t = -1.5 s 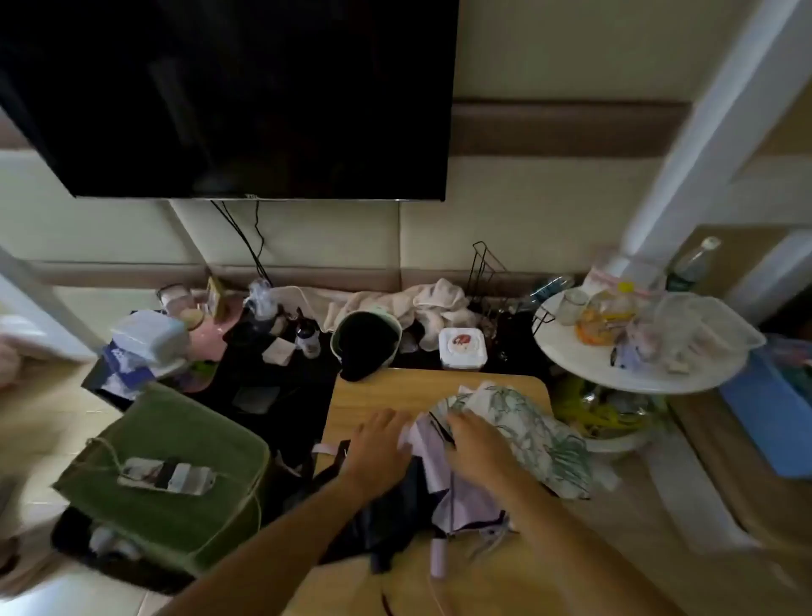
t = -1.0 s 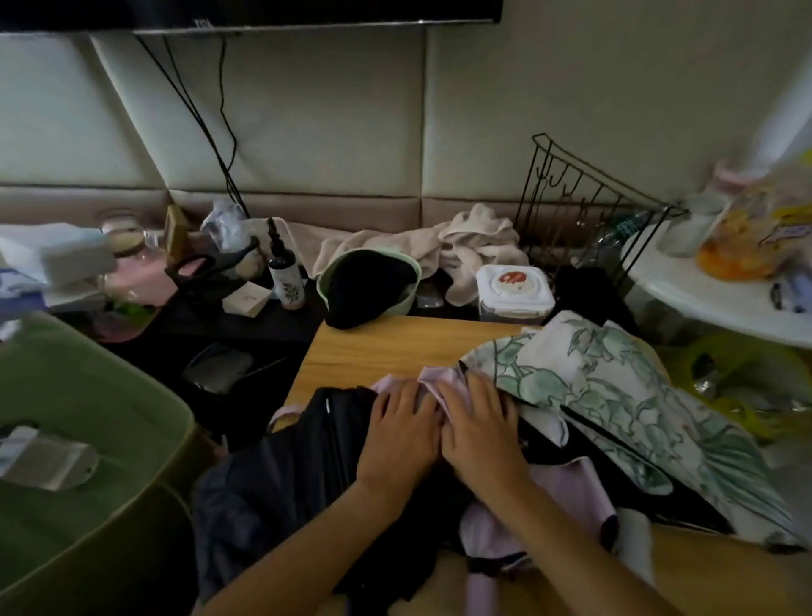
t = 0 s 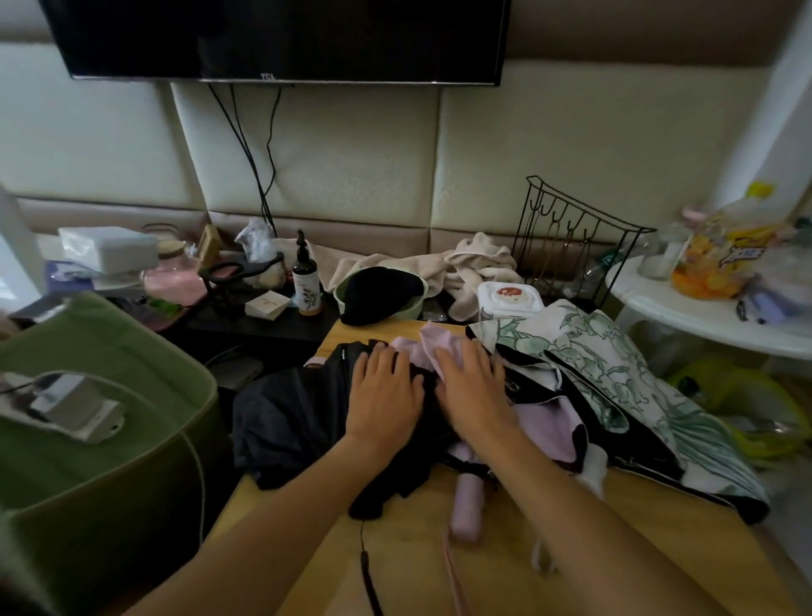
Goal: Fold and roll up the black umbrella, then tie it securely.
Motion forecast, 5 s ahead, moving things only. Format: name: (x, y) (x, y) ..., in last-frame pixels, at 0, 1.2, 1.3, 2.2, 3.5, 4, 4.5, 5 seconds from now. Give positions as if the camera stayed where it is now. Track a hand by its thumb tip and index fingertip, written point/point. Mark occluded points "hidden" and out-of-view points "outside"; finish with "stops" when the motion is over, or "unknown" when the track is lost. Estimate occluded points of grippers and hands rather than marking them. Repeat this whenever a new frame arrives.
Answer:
black folding umbrella: (327, 419) (344, 501) (338, 509) (347, 439) (339, 420) (343, 417) (337, 423) (327, 387)
left hand: (414, 374)/(401, 357) (267, 506)/(235, 481) (278, 502)/(237, 497) (254, 386)/(317, 389) (317, 466)/(324, 458) (321, 456)/(332, 453) (335, 442)/(333, 437) (315, 412)/(334, 389)
right hand: (440, 381)/(439, 354) (397, 543)/(374, 484) (408, 537)/(377, 482) (355, 473)/(360, 475) (350, 430)/(344, 428) (341, 470)/(366, 423) (347, 454)/(349, 426) (354, 425)/(349, 395)

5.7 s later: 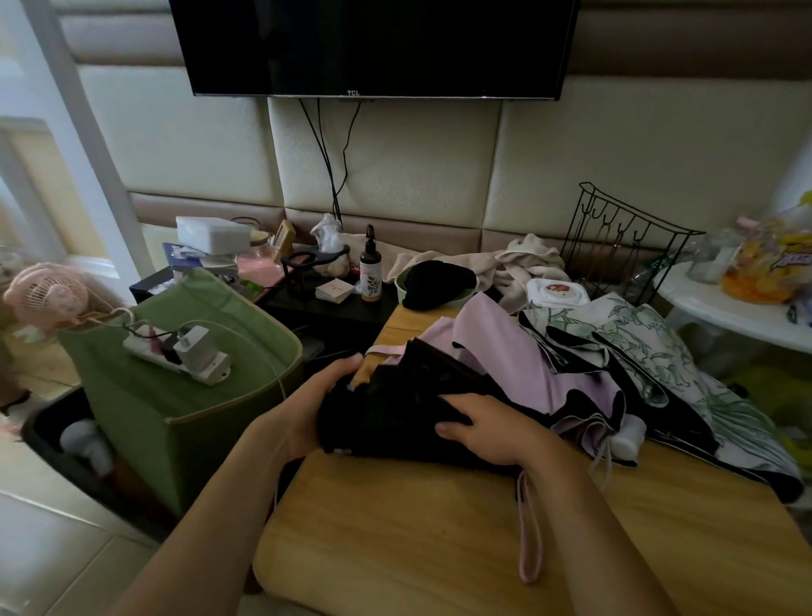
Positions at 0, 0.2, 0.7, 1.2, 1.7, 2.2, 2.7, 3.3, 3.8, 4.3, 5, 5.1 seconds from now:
black folding umbrella: (406, 409) (405, 407) (416, 401) (419, 409) (418, 414) (425, 380) (424, 378) (425, 392) (418, 422) (417, 414) stops
left hand: (367, 362)/(383, 390) (375, 370)/(379, 395) (392, 371)/(397, 372) (397, 381)/(402, 399) (393, 387)/(404, 367) (380, 355)/(370, 345) (405, 404)/(378, 362) (380, 402)/(377, 381) (373, 442)/(388, 397) (351, 422)/(344, 445) (394, 450)/(398, 435) (396, 442)/(400, 424)
right hand: (435, 423)/(416, 399) (431, 428)/(414, 409) (442, 420)/(426, 388) (440, 439)/(468, 353) (434, 445)/(458, 353) (444, 388)/(486, 343) (449, 393)/(467, 366) (433, 440)/(455, 424) (442, 434)/(452, 438) (427, 457)/(419, 430) (460, 450)/(455, 449) (458, 452)/(451, 453)

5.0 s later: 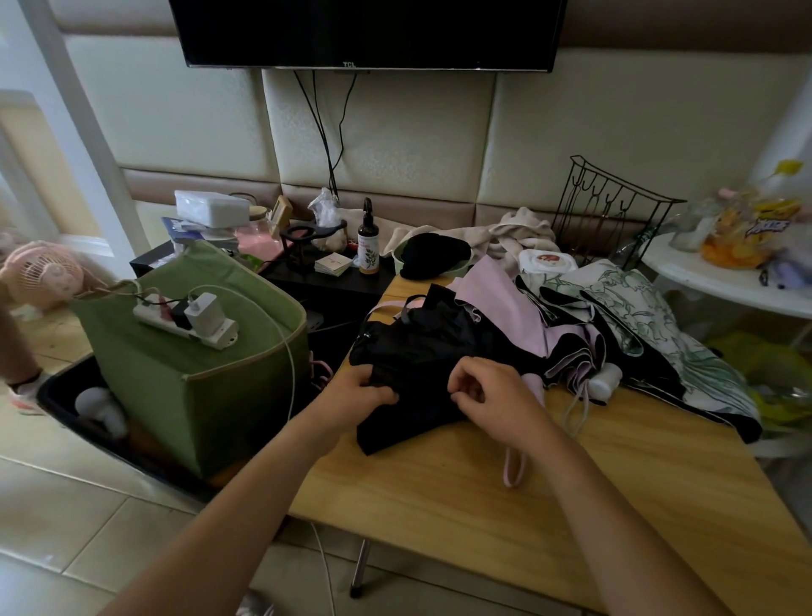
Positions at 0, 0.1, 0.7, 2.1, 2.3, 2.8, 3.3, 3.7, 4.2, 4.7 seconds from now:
black folding umbrella: (421, 363) (421, 363) (425, 361) (424, 379) (423, 383) (422, 381) stops
left hand: (397, 396)/(400, 384) (400, 388)/(402, 374) (395, 361)/(416, 362) (401, 425)/(396, 431) (384, 394)/(386, 404) (392, 404)/(390, 377) (433, 447)/(433, 408) (415, 422)/(423, 392) (417, 452)/(422, 400) (416, 438)/(418, 410)
right hand: (457, 396)/(452, 394) (456, 397)/(449, 398) (448, 397)/(441, 399) (461, 473)/(461, 461) (466, 484)/(468, 470) (452, 429)/(458, 430) (466, 417)/(471, 433) (462, 425)/(454, 432) (431, 455)/(442, 463) (446, 419)/(462, 425)

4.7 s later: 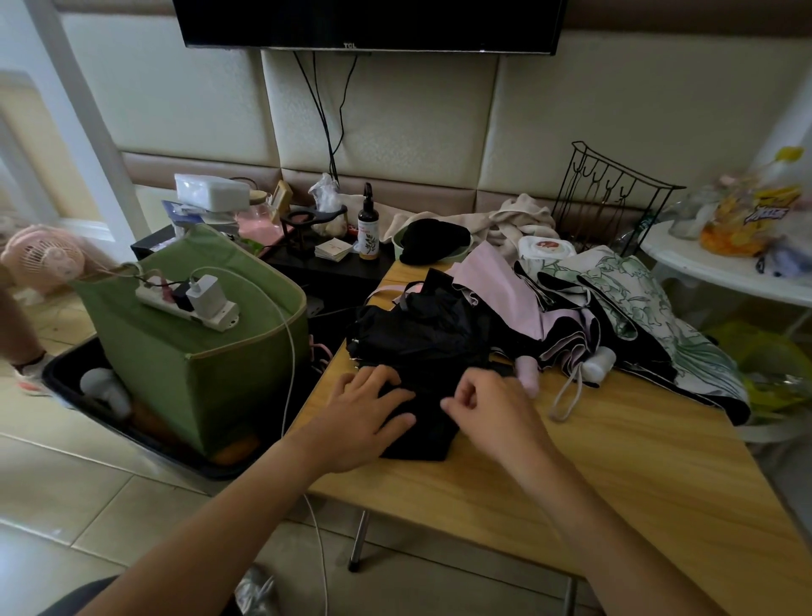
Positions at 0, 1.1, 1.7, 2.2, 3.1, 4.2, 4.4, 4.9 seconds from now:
left hand: (412, 415)/(415, 389) (380, 382)/(388, 367) (382, 403)/(380, 364) (347, 350)/(359, 354) (371, 393)/(360, 395) (371, 350)/(356, 347) (388, 382)/(360, 344) (388, 399)/(354, 341)
right hand: (442, 397)/(458, 403) (468, 339)/(477, 314) (461, 341)/(462, 339) (429, 385)/(440, 392) (448, 415)/(452, 437) (437, 423)/(445, 440) (434, 439)/(439, 448) (425, 415)/(436, 401)

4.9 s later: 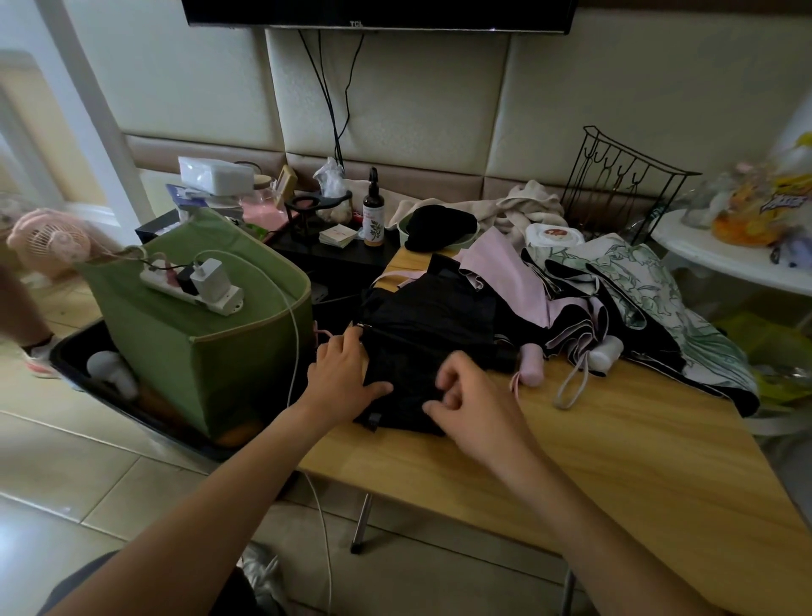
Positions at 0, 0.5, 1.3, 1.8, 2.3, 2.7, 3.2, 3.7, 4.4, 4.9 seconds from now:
left hand: (392, 384)/(358, 326) (374, 380)/(359, 327) (385, 382)/(359, 324) (373, 358)/(361, 329) (394, 378)/(398, 340) (399, 378)/(398, 327) (402, 319)/(405, 334) (390, 334)/(391, 344) (387, 339)/(371, 342) (413, 372)/(415, 348)
right hand: (429, 401)/(440, 387) (374, 407)/(367, 402) (353, 499)/(352, 458) (426, 397)/(421, 372) (478, 336)/(474, 319) (467, 312)/(464, 312) (392, 399)/(427, 327) (423, 405)/(403, 391) (423, 379)/(421, 382) (422, 412)/(427, 394)

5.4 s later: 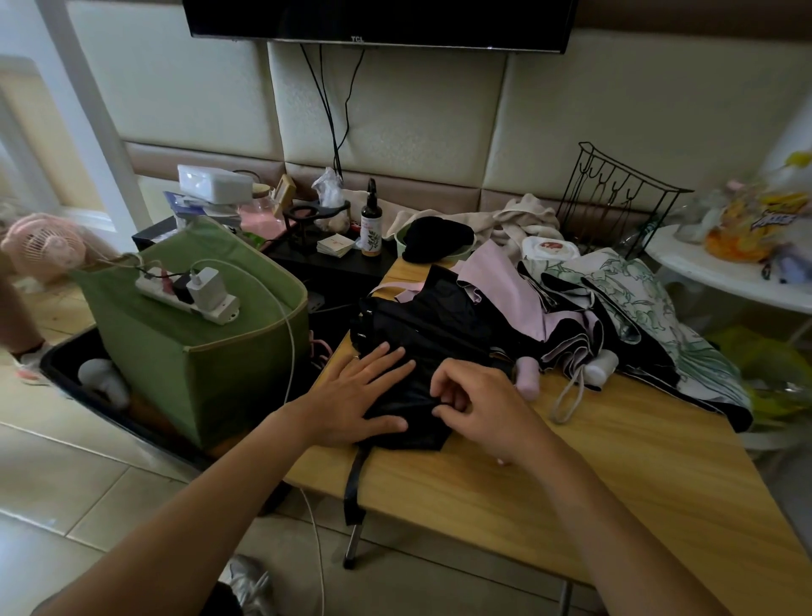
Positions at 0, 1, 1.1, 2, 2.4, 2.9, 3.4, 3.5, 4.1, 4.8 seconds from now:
left hand: (405, 419)/(412, 359) (340, 380)/(380, 368) (337, 377)/(383, 364) (385, 411)/(383, 356) (387, 413)/(384, 355) (392, 415)/(378, 362) (385, 353)/(366, 351) (374, 357)/(363, 346) (364, 347)/(360, 340) (421, 404)/(425, 354)
right hand: (437, 409)/(437, 398) (436, 425)/(436, 416) (436, 428)/(434, 421) (479, 345)/(481, 326) (472, 321)/(471, 333) (430, 395)/(432, 386) (422, 421)/(413, 407) (420, 415)/(408, 402) (427, 416)/(421, 424) (487, 333)/(489, 324)

